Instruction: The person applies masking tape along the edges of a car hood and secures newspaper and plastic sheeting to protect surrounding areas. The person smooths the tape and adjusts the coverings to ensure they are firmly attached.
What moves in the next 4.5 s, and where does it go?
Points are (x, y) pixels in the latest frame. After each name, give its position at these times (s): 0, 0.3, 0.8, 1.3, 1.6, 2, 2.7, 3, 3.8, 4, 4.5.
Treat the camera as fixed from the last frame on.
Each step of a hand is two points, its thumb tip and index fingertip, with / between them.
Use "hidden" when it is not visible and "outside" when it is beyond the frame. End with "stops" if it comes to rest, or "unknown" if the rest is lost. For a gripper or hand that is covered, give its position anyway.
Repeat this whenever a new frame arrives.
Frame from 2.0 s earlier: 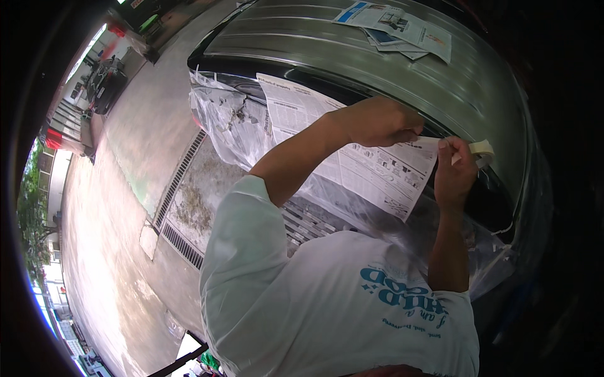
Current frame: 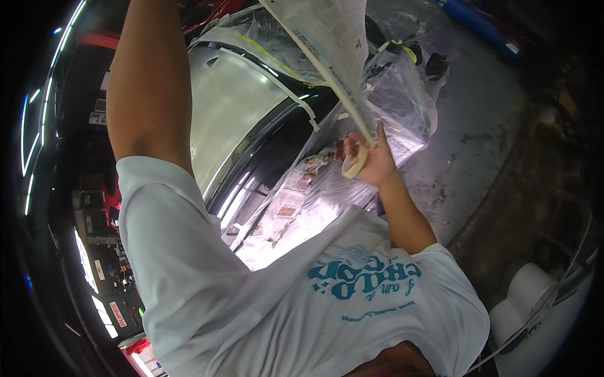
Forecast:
newspaper sheet with taped edge: (332, 42) (344, 59) (359, 70) (353, 73) (341, 71) (312, 65) (271, 42) (270, 41) (267, 42) stops
roll of masking tape: (354, 161) (387, 149) (410, 175) (388, 177) (376, 179) (360, 157) (320, 97) (322, 76) stops
left hand: outside outside (247, 25)/(250, 23) (255, 52)/(255, 52) (260, 51)/(261, 51) (250, 46)/(251, 45) (222, 38)/(221, 38) (220, 43)/(220, 44) (218, 45)/(217, 46) stops
right hand: (379, 125)/(352, 134) (406, 128)/(397, 126) (422, 153)/(422, 153) (394, 156)/(393, 158) (384, 160)/(384, 166) (365, 138)/(366, 142) (313, 85)/(319, 84) (309, 80)/(323, 69) (311, 80)/(329, 64) stops

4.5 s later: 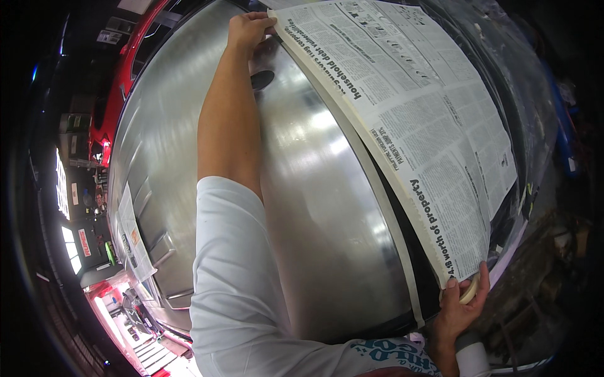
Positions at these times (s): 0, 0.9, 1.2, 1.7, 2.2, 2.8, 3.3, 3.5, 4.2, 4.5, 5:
newspaper sheet with taped edge: (417, 123) (425, 137) (423, 138) (422, 138) (422, 141) stops
roll of masking tape: (470, 289) (474, 304) (473, 304) (473, 303) (474, 306) (472, 308) (471, 309) stops
left hand: (272, 16)/(269, 17) (281, 28)/(281, 28) (280, 31)/(279, 31) (278, 34)/(277, 33) (279, 37)/(278, 37) (279, 38)/(278, 37) (280, 39)/(279, 37) (280, 38)/(279, 37) (279, 38)/(277, 35) (255, 31)/(260, 20) (293, 69)/(291, 49)
right hand: (452, 282)/(482, 264) (461, 301)/(488, 286) (460, 302)/(488, 287) (459, 302)/(487, 288) (462, 303)/(488, 290) (460, 306)/(485, 292) (459, 306)/(486, 292) (457, 306)/(485, 293) stops

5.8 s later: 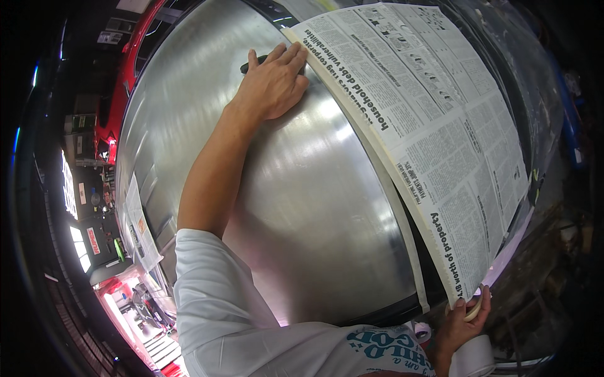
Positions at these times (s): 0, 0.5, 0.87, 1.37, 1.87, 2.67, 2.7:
left hand: (293, 77)/(300, 48) (295, 77)/(301, 48) (296, 76)/(301, 47) (301, 78)/(305, 48) (304, 92)/(317, 59) (320, 123)/(336, 89) (321, 124)/(337, 90)

